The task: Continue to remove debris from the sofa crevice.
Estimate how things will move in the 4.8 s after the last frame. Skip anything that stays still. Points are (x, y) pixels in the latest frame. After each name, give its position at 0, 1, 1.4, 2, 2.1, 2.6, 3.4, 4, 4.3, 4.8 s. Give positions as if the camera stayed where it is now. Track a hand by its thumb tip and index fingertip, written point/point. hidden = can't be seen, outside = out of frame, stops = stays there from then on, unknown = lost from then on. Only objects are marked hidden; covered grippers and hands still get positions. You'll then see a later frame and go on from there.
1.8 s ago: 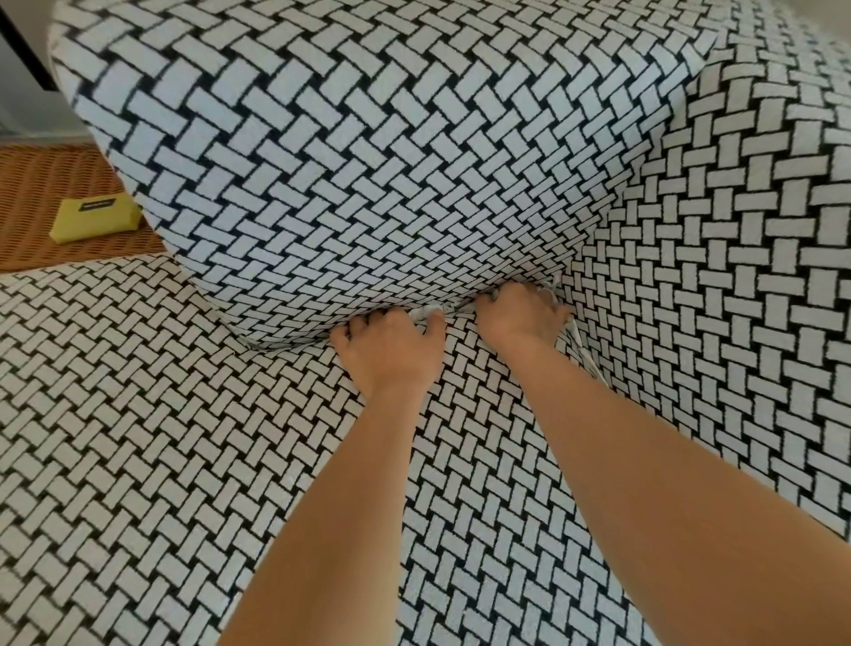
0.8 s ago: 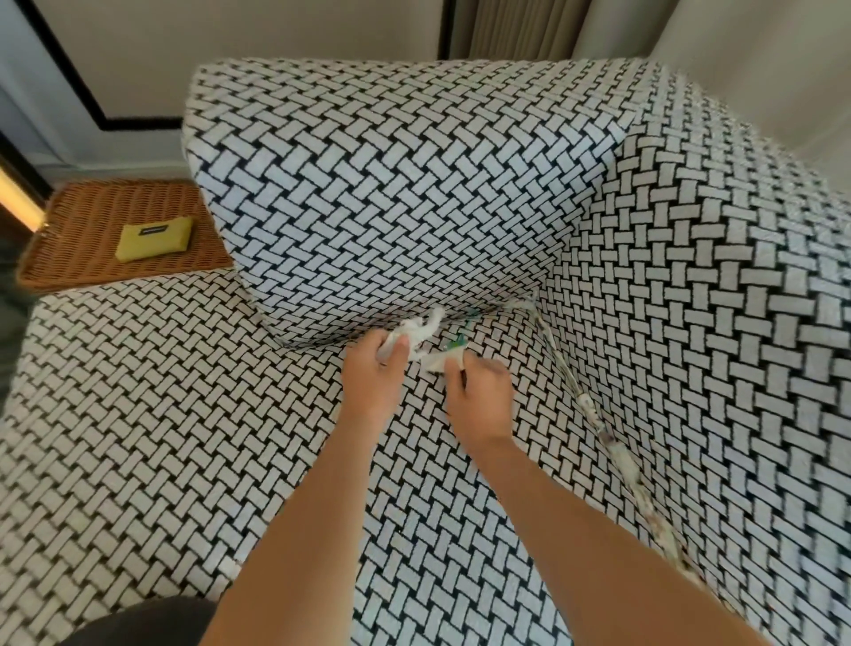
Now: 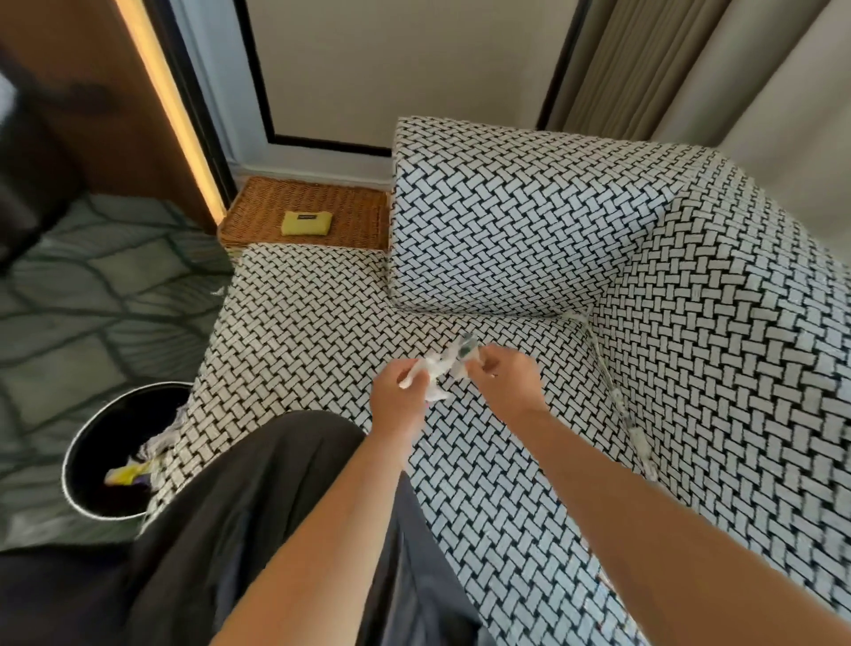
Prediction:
yellow zip pouch: (306, 222) (306, 222) (306, 222) (306, 222) (306, 222) (306, 222) (306, 222) (308, 222) (314, 227) (325, 223)
crumpled white tissue: (428, 373) (91, 414) hidden hidden hidden hidden hidden hidden hidden hidden
clear and green wrapper: (461, 353) (127, 397) (132, 417) hidden hidden hidden hidden hidden hidden hidden
left hand: (421, 369)/(426, 365) (78, 421)/(86, 421) (114, 431)/(106, 427) (204, 381)/(207, 359) (231, 371)/(228, 346) (274, 315)/(262, 289) (281, 222)/(278, 247) (293, 220)/(283, 239) (269, 207)/(263, 216) (300, 251)/(274, 245)
right hand: (471, 363)/(472, 371) (137, 396)/(142, 401) (140, 411)/(148, 414) (238, 330)/(236, 305) (269, 324)/(276, 295) (312, 292)/(326, 262) (318, 222)/(329, 239) (324, 232)/(333, 228) (326, 218)/(322, 220) (325, 238)/(328, 234)

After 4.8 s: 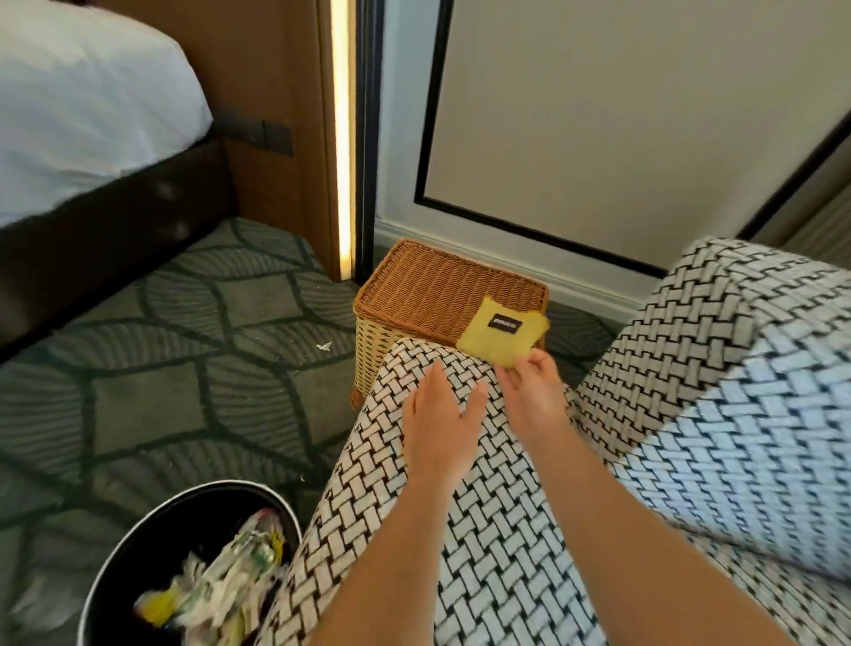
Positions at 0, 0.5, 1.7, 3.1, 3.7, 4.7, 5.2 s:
yellow zip pouch: (503, 333) (511, 506) outside outside outside outside outside
left hand: (480, 379)/(438, 353) (476, 525)/(447, 499) outside outside outside outside outside
right hand: (508, 360)/(513, 355) (545, 580)/(537, 566) outside outside outside outside outside

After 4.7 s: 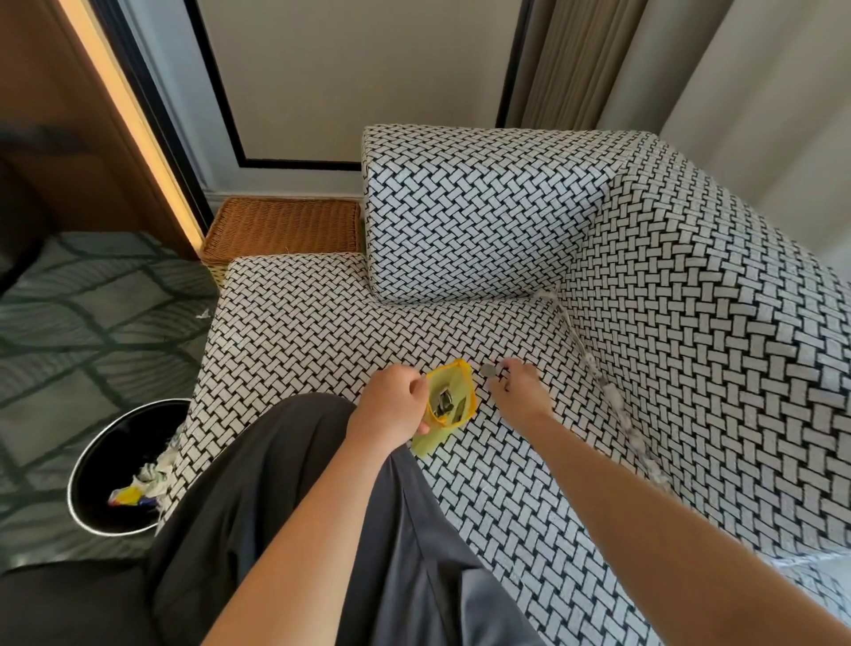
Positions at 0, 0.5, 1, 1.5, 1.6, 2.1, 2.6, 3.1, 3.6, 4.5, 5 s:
yellow zip pouch: (447, 404) (451, 405) (449, 413) (450, 413) (455, 409) (408, 357) (305, 322) (282, 260) (283, 235) (305, 239) (305, 239)
left hand: (422, 373)/(416, 402) (428, 379)/(428, 405) (439, 378)/(445, 404) (454, 354)/(465, 370) (445, 346)/(454, 361) (353, 323)/(356, 320) (256, 305)/(268, 309) (255, 265)/(263, 282) (255, 233)/(258, 236) (296, 253)/(288, 245) (337, 332)/(331, 318)
right hand: (490, 375)/(503, 364) (484, 347)/(480, 362) (457, 358)/(461, 372) (468, 348)/(460, 354) (468, 354)/(462, 358) (463, 325)/(448, 342) (325, 302)/(323, 304) (283, 253)/(269, 241) (298, 233)/(293, 214) (315, 257)/(316, 259) (356, 333)/(359, 306)

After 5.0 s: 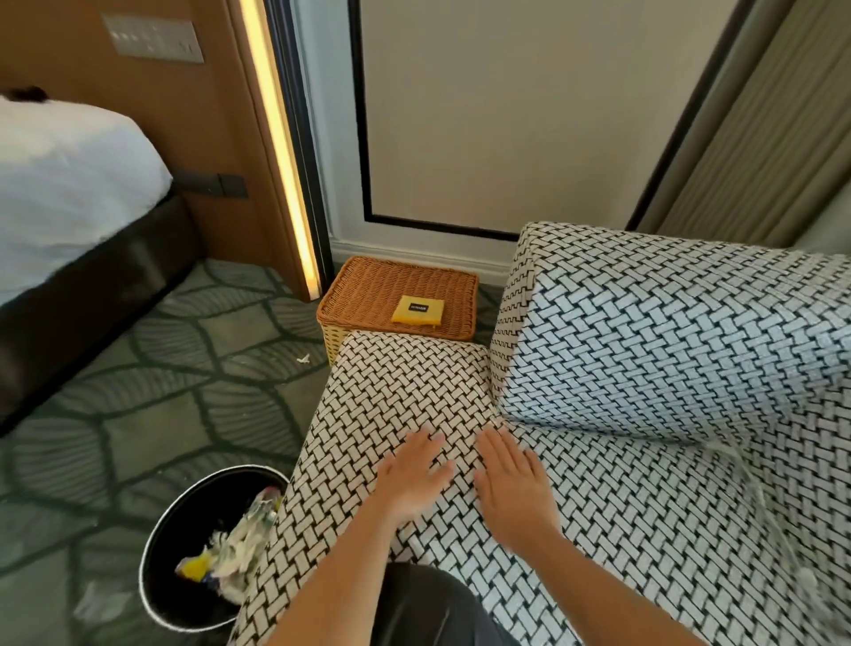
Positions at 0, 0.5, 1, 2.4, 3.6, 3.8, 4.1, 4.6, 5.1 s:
thin white plastic pick: hidden hidden hidden hidden (664, 477) (666, 479) (663, 479) (666, 479) (650, 525)
translucent white scrap: hidden hidden hidden hidden (751, 474) (750, 477) (751, 473) (752, 466) (668, 502)
left hand: (455, 458)/(447, 429) (652, 584)/(625, 552) (658, 542)/(657, 512) (672, 479)/(664, 463) (642, 465)/(641, 476) (645, 465)/(642, 476) (645, 468)/(643, 477) (650, 466)/(649, 471) (628, 508)/(636, 520)
right hand: (483, 473)/(482, 423) (650, 602)/(663, 545) (693, 512)/(721, 492) (728, 440)/(725, 449) (755, 483)/(764, 475) (757, 489)/(747, 497) (754, 495)/(752, 498) (764, 485)/(749, 498) (685, 523)/(675, 545)

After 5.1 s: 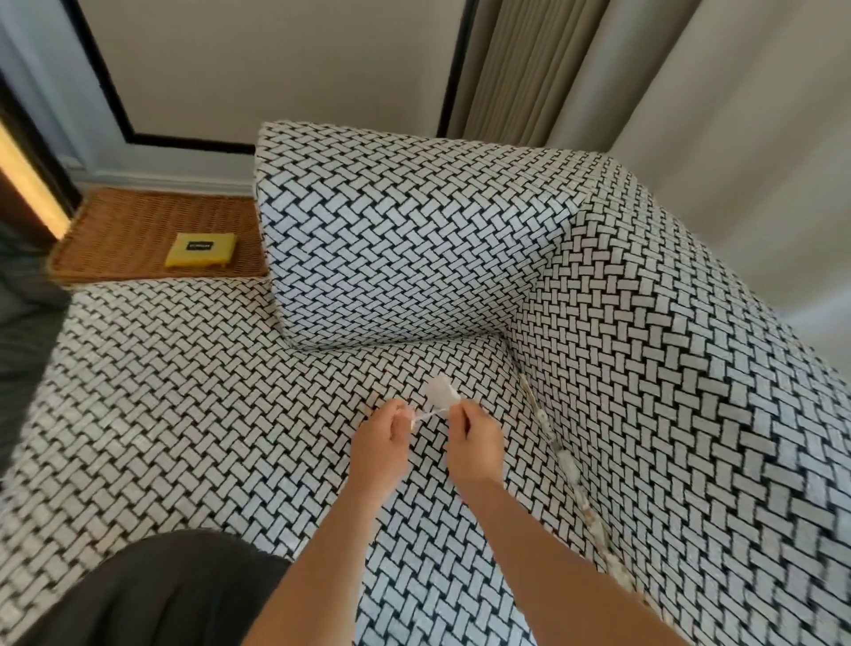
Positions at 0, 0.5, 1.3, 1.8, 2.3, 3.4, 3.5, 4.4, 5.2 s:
thin white plastic pick: (425, 416) (161, 445) outside hidden hidden hidden hidden hidden hidden
translucent white scrap: (441, 392) (253, 418) outside hidden hidden hidden hidden hidden hidden
small white tissue wad: hidden hidden hidden hidden hidden (548, 427) (548, 427) (547, 419) (544, 401)
left hand: (406, 407)/(416, 414) (144, 435)/(166, 446) outside outside outside/(52, 517) (487, 509)/(480, 452) (501, 496)/(495, 440) (541, 391)/(521, 364) (530, 381)/(527, 386)
right hand: (455, 405)/(447, 425) (278, 417)/(274, 440) outside outside (156, 475)/(167, 473) (547, 452)/(569, 445) (546, 442)/(560, 446) (533, 427)/(530, 435) (543, 400)/(528, 410)

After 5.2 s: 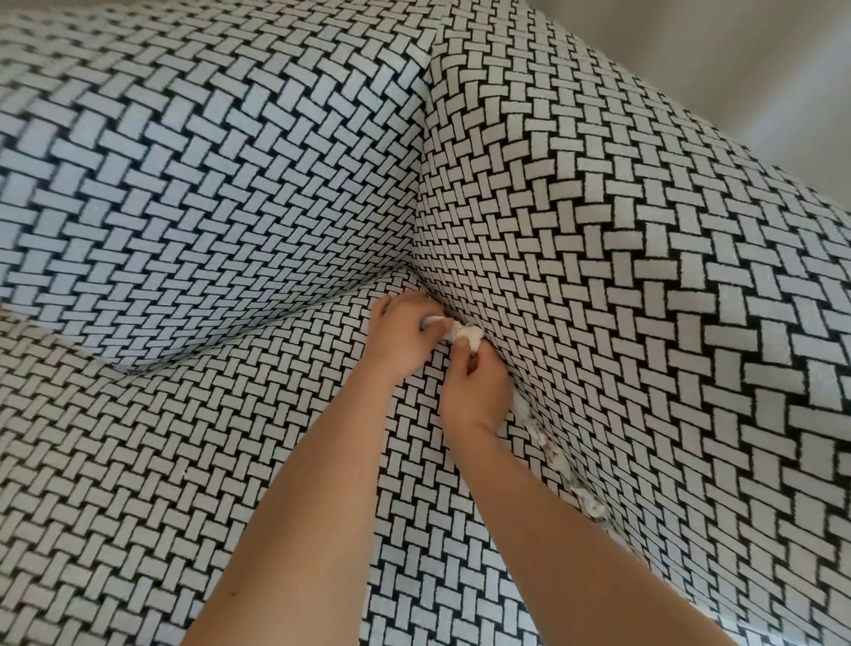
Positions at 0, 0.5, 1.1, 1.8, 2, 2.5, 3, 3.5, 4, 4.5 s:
white paper strip: (436, 322) (404, 402) (138, 548) outside outside hidden hidden hidden hidden hidden
small white tissue wad: (468, 334) (446, 351) (273, 465) outside outside hidden hidden hidden hidden hidden
left hand: (448, 314)/(448, 320) (391, 391)/(396, 372) (93, 556)/(122, 553) outside outside outside outside (296, 629)/(314, 570) (475, 558)/(469, 522) (520, 455)/(502, 397)
right hand: (466, 334)/(455, 350) (437, 353)/(432, 371) (267, 477)/(266, 461) outside outside outside outside (415, 519)/(406, 482) (549, 492)/(561, 455) (560, 485)/(568, 452)

